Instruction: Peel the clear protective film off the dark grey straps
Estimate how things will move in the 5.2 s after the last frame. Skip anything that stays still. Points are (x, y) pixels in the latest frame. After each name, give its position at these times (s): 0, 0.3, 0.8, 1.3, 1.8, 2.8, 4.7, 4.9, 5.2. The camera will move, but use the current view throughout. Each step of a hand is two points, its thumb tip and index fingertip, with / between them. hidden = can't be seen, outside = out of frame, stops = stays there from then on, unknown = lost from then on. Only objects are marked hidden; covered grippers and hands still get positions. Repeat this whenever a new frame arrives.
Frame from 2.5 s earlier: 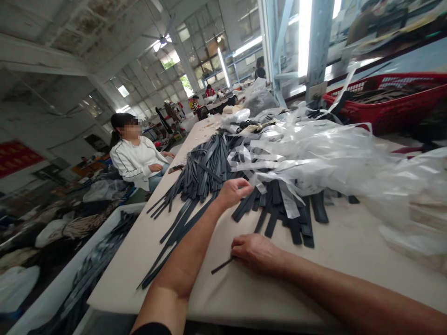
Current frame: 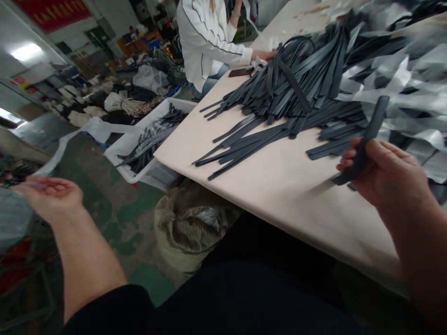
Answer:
dark grey strap: (365, 149) (314, 206) (306, 216) (274, 230) (253, 221) (251, 227) (211, 235) (213, 254) (238, 258)
clear plastic film sleeve: (64, 144) (180, 197) (217, 200) (195, 198) (196, 196) (207, 210) (200, 229) (208, 250) (238, 258)
left hand: (20, 184)/(47, 166) (193, 200)/(195, 197) (221, 203)/(223, 201) (202, 200)/(203, 197) (215, 205)/(217, 202) (219, 206)/(221, 204) (157, 201)/(157, 194) (174, 189)/(179, 181) (237, 206)/(246, 204)
right hand: (365, 138)/(359, 145) (271, 220)/(279, 236) (254, 222)/(260, 231) (278, 233)/(261, 215) (253, 223)/(240, 203) (264, 234)/(250, 213) unknown

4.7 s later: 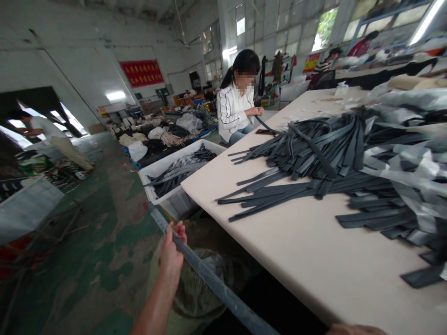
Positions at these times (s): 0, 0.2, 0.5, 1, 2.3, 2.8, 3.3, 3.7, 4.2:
dark grey strap: (220, 291) (226, 319) (265, 332) (312, 315) (194, 161) hidden hidden hidden hidden
clear plastic film sleeve: (210, 279) (221, 311) (265, 332) (312, 318) (194, 161) hidden hidden hidden hidden
clear plastic film sleeve: hidden hidden hidden hidden hidden outside outside (423, 310) (396, 318)
left hand: (175, 231)/(176, 223) (200, 223)/(204, 216) (262, 261)/(270, 262) (305, 252)/(314, 263) (132, 175)/(149, 178) unknown

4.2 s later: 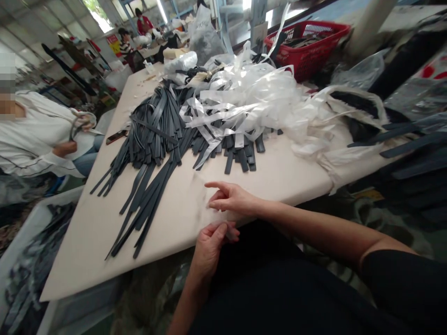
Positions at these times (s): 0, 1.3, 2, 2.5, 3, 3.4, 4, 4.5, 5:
clear plastic film sleeve: (213, 209) hidden (56, 332) (78, 323) (111, 296) (102, 304) (106, 303) (113, 290) (124, 282)
dark grey strap: hidden hidden hidden hidden hidden hidden (187, 156) (154, 166) (168, 128)
right hand: (210, 206)/(204, 188) (204, 161)/(195, 163) unknown

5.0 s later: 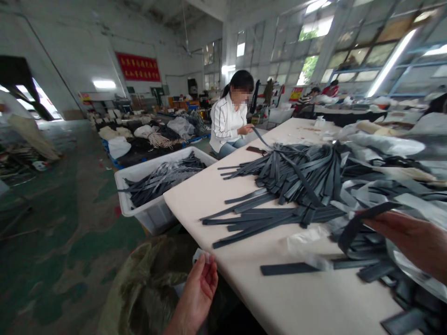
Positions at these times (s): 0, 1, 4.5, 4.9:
clear plastic film sleeve: (200, 256) (195, 249) (199, 261) (205, 265)
dark grey strap: (370, 213) (284, 268) (229, 318) (237, 330)
left hand: (205, 257)/(206, 256) (200, 247)/(203, 248) (219, 298)/(219, 296) (227, 307)/(229, 306)
right hand: (370, 219)/(363, 217) (245, 262)/(233, 246) (234, 334)/outside outside

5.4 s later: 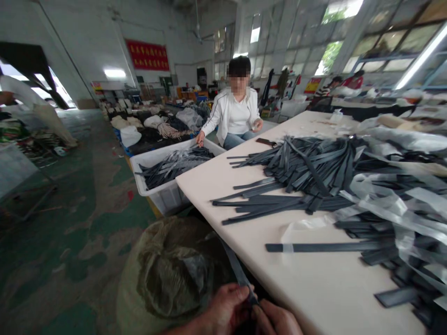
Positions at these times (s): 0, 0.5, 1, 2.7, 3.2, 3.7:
clear plastic film sleeve: (234, 262) (227, 257) (240, 270) (192, 299) (231, 324) (274, 273)
dark grey strap: (250, 296) (256, 301) (254, 297) (197, 320) (231, 324) (275, 266)
left hand: (244, 283)/(246, 285) (246, 280)/(248, 281) (247, 281)/(248, 279) (187, 223)/(192, 218) (241, 277)/(244, 295) unknown

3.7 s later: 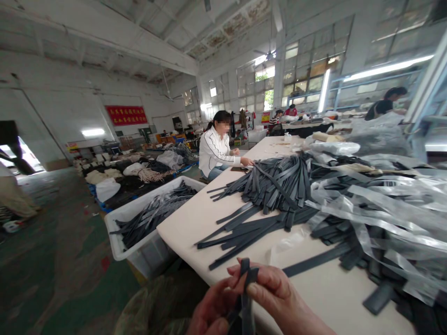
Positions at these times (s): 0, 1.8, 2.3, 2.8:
clear plastic film sleeve: (288, 244) (288, 244) (288, 244) (278, 259)
right hand: (249, 285)/(239, 293) (245, 182)/(244, 173) (302, 261)/(293, 251) (268, 264)/(261, 241)

